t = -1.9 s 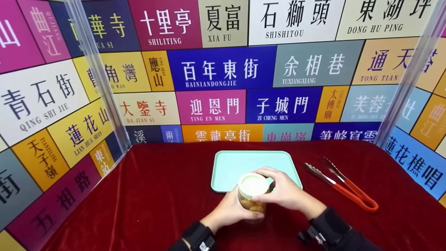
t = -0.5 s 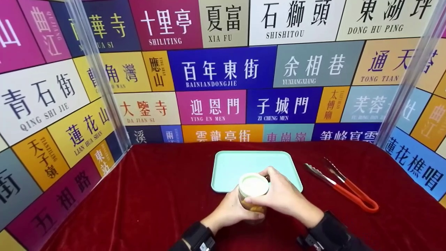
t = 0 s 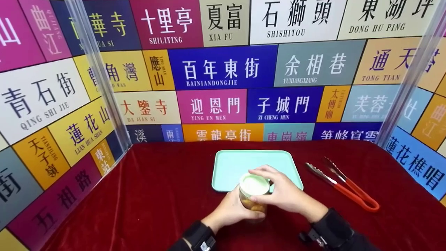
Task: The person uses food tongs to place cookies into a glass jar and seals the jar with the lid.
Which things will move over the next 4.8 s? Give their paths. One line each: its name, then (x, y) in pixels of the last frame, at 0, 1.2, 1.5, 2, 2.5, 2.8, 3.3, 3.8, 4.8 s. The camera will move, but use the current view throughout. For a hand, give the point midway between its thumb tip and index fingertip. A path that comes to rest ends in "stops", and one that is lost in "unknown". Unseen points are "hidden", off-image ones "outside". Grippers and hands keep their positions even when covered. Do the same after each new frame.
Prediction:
clear jar of cookies: (254, 203) (253, 203) (253, 203) (253, 203) (253, 203) (248, 198) (219, 174) (197, 168) hidden
pale green jar lid: (254, 184) (254, 185) (254, 184) (254, 185) (254, 184) (247, 179) (216, 157) (194, 152) hidden
left hand: (265, 195) (266, 196) (265, 195) (266, 194) (265, 194) (259, 188) (230, 167) (205, 160) unknown
right hand: (253, 181) (256, 183) (255, 183) (254, 185) (256, 181) (268, 166) (274, 170) (276, 171) unknown

